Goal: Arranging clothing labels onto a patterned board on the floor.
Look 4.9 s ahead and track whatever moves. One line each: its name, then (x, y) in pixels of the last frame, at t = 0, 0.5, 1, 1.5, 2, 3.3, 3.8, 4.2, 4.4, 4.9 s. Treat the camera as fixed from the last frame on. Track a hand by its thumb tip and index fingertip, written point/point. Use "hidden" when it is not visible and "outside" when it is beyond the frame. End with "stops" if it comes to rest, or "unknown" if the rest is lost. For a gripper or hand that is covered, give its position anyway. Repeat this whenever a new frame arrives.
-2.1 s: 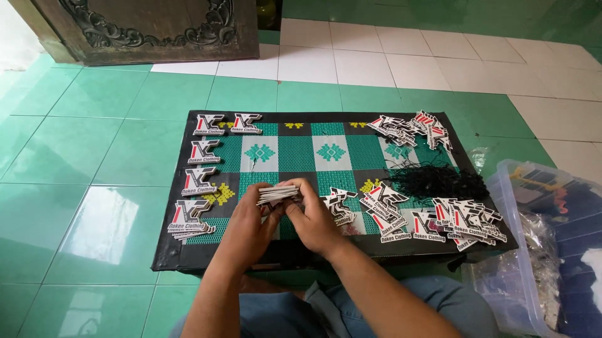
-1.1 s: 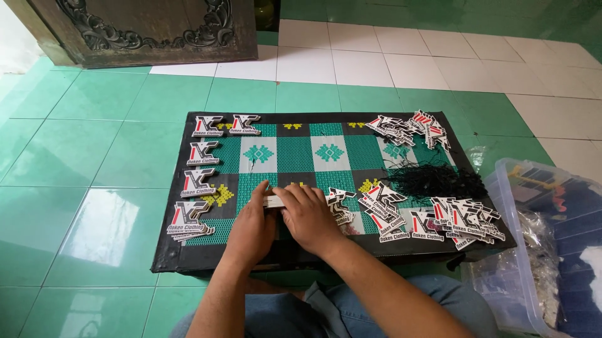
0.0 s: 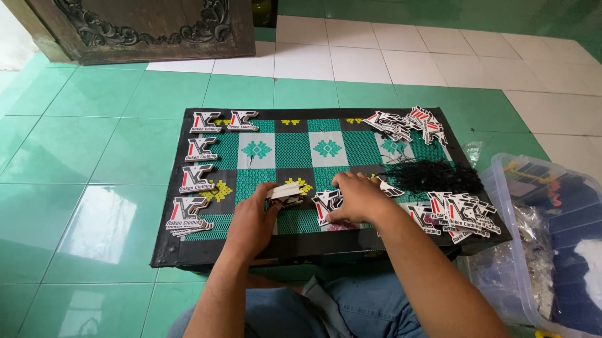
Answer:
stack of clothing labels: (285, 192) (284, 192) (284, 186) (289, 193) (298, 192) (294, 195) (289, 195) (284, 200) stops
small loose pile of clothing labels: (328, 207) (314, 205) (291, 213) (299, 207) hidden hidden hidden hidden hidden hidden
left hand: (276, 205)/(276, 186) (277, 204)/(278, 183) (279, 201)/(276, 180) (281, 202)/(282, 190) (298, 210)/(290, 188) (301, 207)/(286, 173) (299, 205)/(290, 187) (296, 202)/(286, 188) (296, 204)/(283, 186) (297, 211)/(275, 175)
right hand: (327, 220)/(335, 187) (325, 206)/(316, 194) (307, 207)/(296, 202) (317, 199)/(310, 194) (314, 198)/(307, 171) (295, 207)/(287, 178) (297, 206)/(285, 181) (291, 213)/(276, 187) (291, 215)/(275, 190) (287, 220)/(274, 190)

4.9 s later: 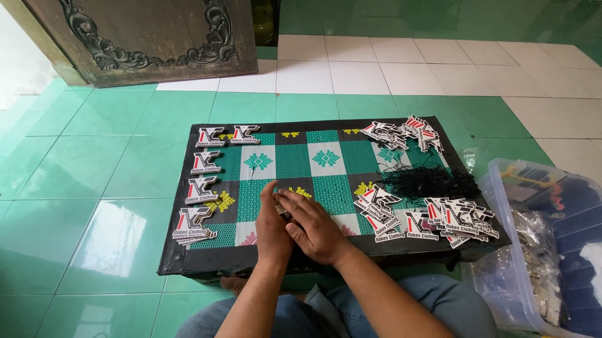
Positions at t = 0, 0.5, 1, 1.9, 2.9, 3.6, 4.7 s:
stack of clothing labels: (282, 208) (293, 207) (293, 210) (291, 207) (290, 207) (292, 206) (315, 185)
left hand: (297, 218)/(275, 184) (290, 218)/(288, 188) (299, 227)/(292, 186) (289, 219)/(283, 198) (329, 302)/(321, 292) outside (314, 186)/(304, 191)
right hand: (286, 226)/(274, 198) (292, 215)/(288, 197) (292, 218)/(288, 201) (294, 222)/(280, 198) (292, 218)/(283, 195) (294, 216)/(285, 194) (314, 184)/(313, 172)

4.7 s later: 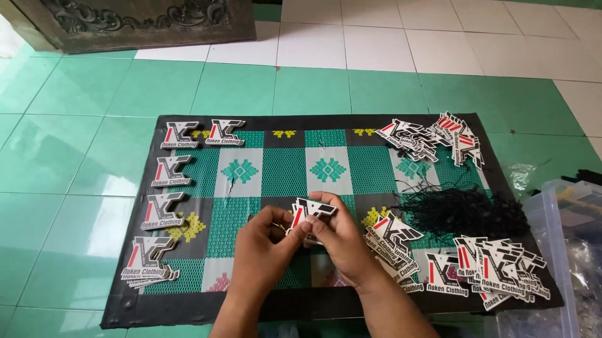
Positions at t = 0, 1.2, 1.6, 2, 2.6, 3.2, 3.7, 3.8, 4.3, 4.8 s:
stack of clothing labels: (310, 219) (314, 224) (319, 234) (313, 228) (305, 234) (316, 228) (308, 232) (306, 235) (310, 237) (312, 234)
thin stack of clothing labels: hidden (260, 213) (254, 253) stops
left hand: (309, 224)/(295, 227) (250, 202)/(251, 207) (265, 227)/(248, 229) (310, 233)/(295, 240) (299, 251)/(285, 250) (248, 231)/(249, 250) (299, 244)/(283, 244) (297, 243)/(286, 250) (267, 239)/(271, 230) (255, 231)/(245, 228)
right hand: (309, 219)/(310, 197) (314, 215)/(314, 200) (319, 226)/(321, 207) (312, 216)/(308, 204) (301, 229)/(301, 211) (316, 217)/(319, 204) (303, 225)/(306, 208) (302, 226)/(301, 209) (302, 228)/(305, 215) (304, 224)/(307, 211)

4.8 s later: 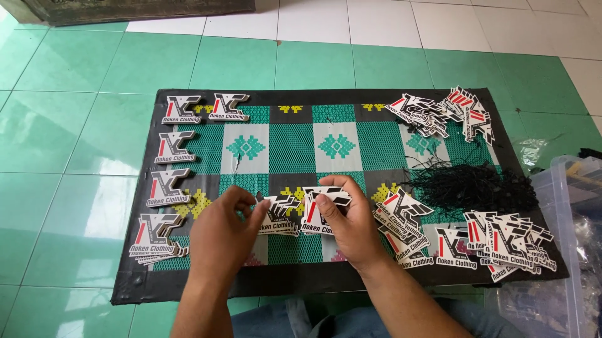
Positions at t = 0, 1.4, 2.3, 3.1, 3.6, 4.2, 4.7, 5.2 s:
left hand: (265, 206)/(254, 204) (301, 213)/(284, 216) (294, 214)/(283, 234) (311, 220)/(296, 219) (272, 208)/(282, 218) (311, 222)/(296, 219) (289, 209)/(299, 219) (270, 209)/(253, 211)

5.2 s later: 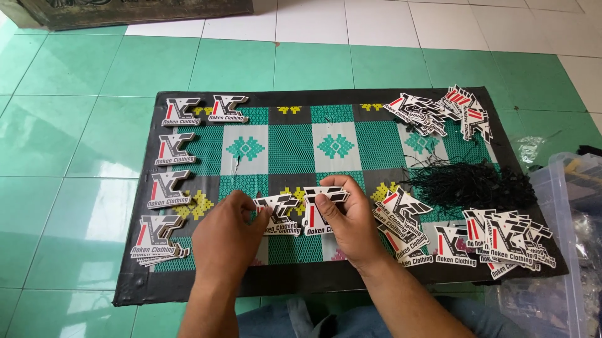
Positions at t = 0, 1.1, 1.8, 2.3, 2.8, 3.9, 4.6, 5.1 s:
left hand: (269, 209)/(252, 211) (271, 210)/(251, 214) (283, 210)/(285, 226) (268, 210)/(254, 209) (288, 202)/(292, 213) (250, 201)/(258, 209) (253, 192)/(259, 200) (306, 234)/(282, 176)

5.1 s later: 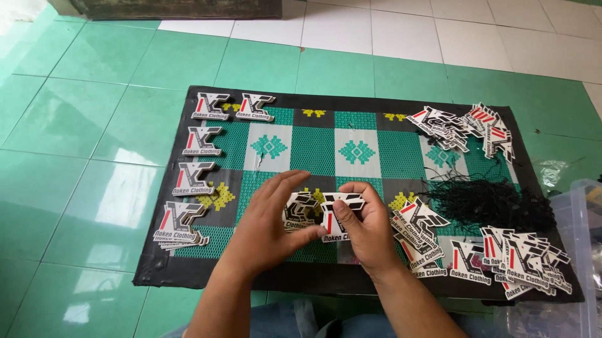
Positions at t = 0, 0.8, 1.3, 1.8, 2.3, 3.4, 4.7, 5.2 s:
stack of clothing labels: (340, 215) (357, 214) (345, 206) (344, 197) (350, 194) stops
thin stack of clothing labels: (299, 212) (299, 212) (295, 213) (297, 223) (300, 229) (317, 216) (311, 220) (305, 220)
left hand: (325, 234)/(308, 176) (344, 241)/(351, 197) (296, 234)/(295, 182) (303, 245)/(293, 201) (301, 251)/(292, 207) (314, 226)/(304, 166) (302, 230)/(315, 179) (301, 223)/(301, 213)
right hand: (335, 202)/(337, 192) (339, 223)/(346, 205) (350, 219)/(342, 192) (354, 205)/(353, 170) (311, 230)/(309, 200) (317, 222)/(322, 212) (317, 226)/(310, 213) (311, 225)/(305, 211)

